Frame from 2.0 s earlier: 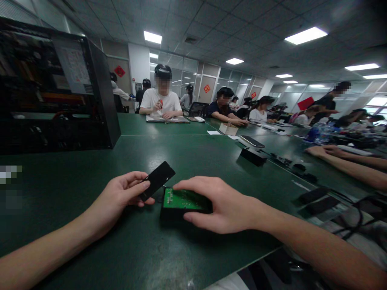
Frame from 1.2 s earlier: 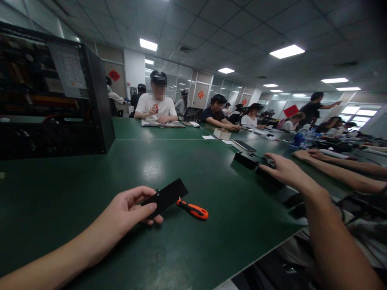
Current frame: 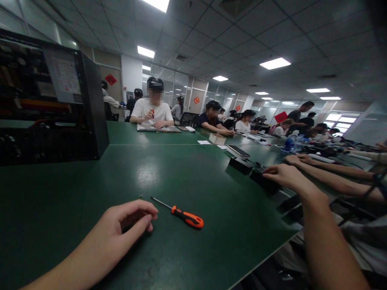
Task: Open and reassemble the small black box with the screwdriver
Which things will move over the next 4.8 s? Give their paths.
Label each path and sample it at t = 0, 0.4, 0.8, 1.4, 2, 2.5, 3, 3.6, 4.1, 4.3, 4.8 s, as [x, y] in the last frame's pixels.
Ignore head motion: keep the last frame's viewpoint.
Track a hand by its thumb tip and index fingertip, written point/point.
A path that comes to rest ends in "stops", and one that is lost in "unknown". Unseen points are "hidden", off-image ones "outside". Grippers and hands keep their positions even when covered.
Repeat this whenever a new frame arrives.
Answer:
flat black box lid: [266, 173] [264, 173] [265, 174] [267, 181] stops
small black box with green circuit board: [241, 167] [241, 167] [241, 167] [241, 167] [241, 167] [241, 167] [218, 164] [156, 216] [154, 217] [155, 217] [159, 215]
flat black box lid: [242, 163] [242, 163] [242, 163] [242, 163] [242, 163] [242, 163] [218, 159] [160, 206] [157, 206] [157, 206] [160, 205]
orange and black screwdriver: [183, 215] [183, 215] [183, 215] [183, 215] [183, 215] [183, 215] [183, 215] [189, 196] [192, 184] [189, 178] [183, 191]
left hand: [154, 216]/[157, 218] [154, 217]/[159, 223] [154, 218]/[159, 226] [155, 220]/[159, 228] [155, 224]/[159, 233] [154, 222]/[158, 231] [150, 213]/[155, 209] [153, 218]/[151, 205] [153, 218]/[155, 202] stops
right hand: [264, 175]/[265, 176] [264, 174]/[262, 173] [263, 175]/[262, 176] [258, 161]/[263, 168] [251, 165]/[259, 172] [256, 155]/[257, 164] [221, 168]/[223, 163] [174, 234]/[163, 190] [188, 182]/[179, 175] [185, 180]/[176, 174] [172, 206]/[166, 201]

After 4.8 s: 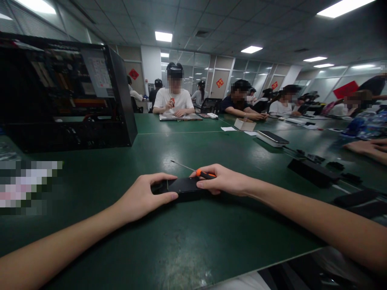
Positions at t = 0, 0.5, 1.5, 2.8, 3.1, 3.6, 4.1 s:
small black box with green circuit board: [183, 190] [181, 188] [162, 167] [168, 169] [167, 169] [166, 167] [171, 169]
flat black box lid: [183, 185] [181, 185] [163, 165] [171, 168] [169, 167] [169, 166] [174, 170]
orange and black screwdriver: [206, 175] [205, 177] [201, 171] [219, 180] [217, 183] [217, 173] [216, 170]
left hand: [179, 194]/[179, 181] [178, 195]/[179, 177] [178, 175]/[175, 172] [183, 182]/[176, 180] [182, 182]/[174, 179] [180, 180]/[172, 179] [181, 182]/[176, 171]
right hand: [195, 187]/[189, 183] [192, 186]/[190, 184] [193, 171]/[188, 172] [223, 186]/[222, 189] [221, 194]/[218, 197] [213, 180]/[212, 170] [216, 177]/[220, 173]

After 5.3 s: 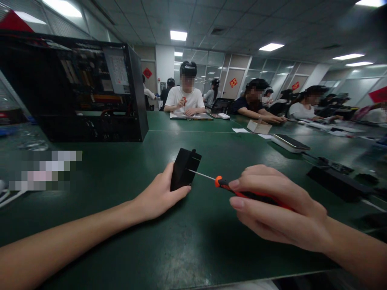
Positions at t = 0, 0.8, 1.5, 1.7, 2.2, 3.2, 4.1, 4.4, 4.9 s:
small black box with green circuit board: [184, 170] [186, 183] [180, 189] [170, 191] [171, 190] [179, 189] [183, 190] [187, 193] [190, 194]
flat black box lid: [189, 172] [185, 179] [180, 181] [170, 187] [171, 187] [179, 186] [179, 185] [182, 185] [186, 185]
orange and black screwdriver: [234, 188] [218, 176] [232, 162] [237, 181] [224, 181] [221, 175] [208, 183] [208, 181] [210, 179]
left hand: [191, 186]/[185, 174] [189, 185]/[186, 168] [176, 208]/[196, 189] [177, 215]/[178, 186] [180, 201]/[178, 186] [189, 198]/[185, 187] [182, 195]/[182, 181] stops
right hand: [241, 202]/[227, 204] [219, 181]/[211, 175] [231, 163]/[225, 161] [234, 173]/[238, 182] [222, 177]/[225, 183] [213, 185]/[220, 175] [209, 189]/[198, 179] [210, 188]/[199, 180] [212, 185]/[200, 176]

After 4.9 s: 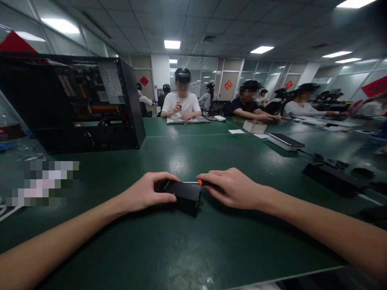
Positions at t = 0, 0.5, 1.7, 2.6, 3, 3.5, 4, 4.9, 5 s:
small black box with green circuit board: [183, 199] [183, 199] [183, 196] [293, 155] [279, 156] stops
flat black box lid: [182, 190] [184, 190] [161, 165] [175, 180] [182, 191] [192, 197] [302, 147] hidden hidden
orange and black screwdriver: [206, 183] [206, 185] [176, 217] stops
left hand: [178, 200]/[181, 186] [182, 200]/[183, 185] [168, 171]/[168, 175] [178, 186]/[179, 192] [182, 193]/[181, 201] [182, 193]/[184, 193] [178, 202]/[184, 207] stops
right hand: [208, 188]/[196, 180] [207, 190]/[194, 183] [188, 200]/[179, 177] [270, 140]/[276, 137] [191, 171]/[191, 181] [196, 191]/[193, 194] [305, 142]/[310, 142] unknown

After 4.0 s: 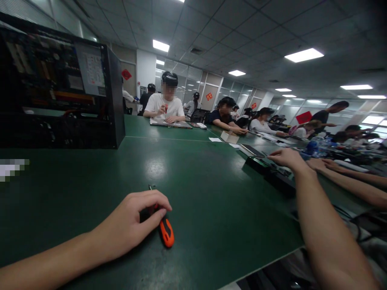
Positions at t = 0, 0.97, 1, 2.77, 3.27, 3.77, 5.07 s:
small black box with green circuit board: [282, 183] hidden hidden [275, 179] [179, 205] stops
flat black box lid: [284, 177] hidden hidden [274, 173] [179, 199] stops
flat black box lid: [268, 160] hidden hidden [263, 167] stops
orange and black screwdriver: [164, 226] [164, 226] [164, 226] [175, 204] [162, 172] [188, 172] [209, 160]
left hand: [165, 210]/[171, 216] [166, 210]/[170, 217] [166, 210]/[170, 217] [161, 203]/[172, 201] [157, 181]/[162, 174] [171, 206]/[173, 175] [179, 212]/[178, 197]

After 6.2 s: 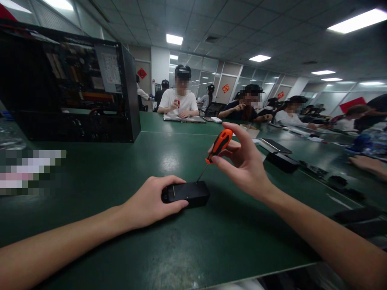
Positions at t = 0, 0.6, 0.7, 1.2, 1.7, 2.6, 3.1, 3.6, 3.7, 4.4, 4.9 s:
small black box with green circuit board: [187, 196] [188, 196] [188, 197] [188, 197] [188, 197] [189, 197] [189, 196] [188, 196] [187, 199] [181, 199] [178, 200]
flat black box lid: [187, 190] [188, 191] [188, 192] [188, 192] [189, 192] [189, 192] [189, 191] [188, 192] [187, 194] [180, 194] [178, 194]
orange and black screwdriver: [217, 148] [222, 155] [219, 157] [216, 158] [215, 163] [217, 163] [215, 162] [218, 160] [218, 160] [226, 156] [219, 158]
left hand: [187, 203]/[188, 189] [188, 205]/[189, 189] [188, 205]/[188, 189] [188, 205]/[188, 189] [188, 206]/[189, 190] [188, 206]/[189, 189] [188, 206]/[189, 190] [188, 205]/[189, 189] [184, 206]/[186, 191] [182, 204]/[186, 189] [180, 206]/[185, 189]
right hand: [213, 160]/[221, 126] [214, 166]/[229, 127] [212, 170]/[226, 129] [211, 172]/[225, 132] [211, 180]/[219, 138] [211, 183]/[223, 142] [211, 175]/[219, 141] [213, 170]/[224, 149] [214, 166]/[224, 145] [219, 157]/[226, 140] [214, 157]/[220, 142]

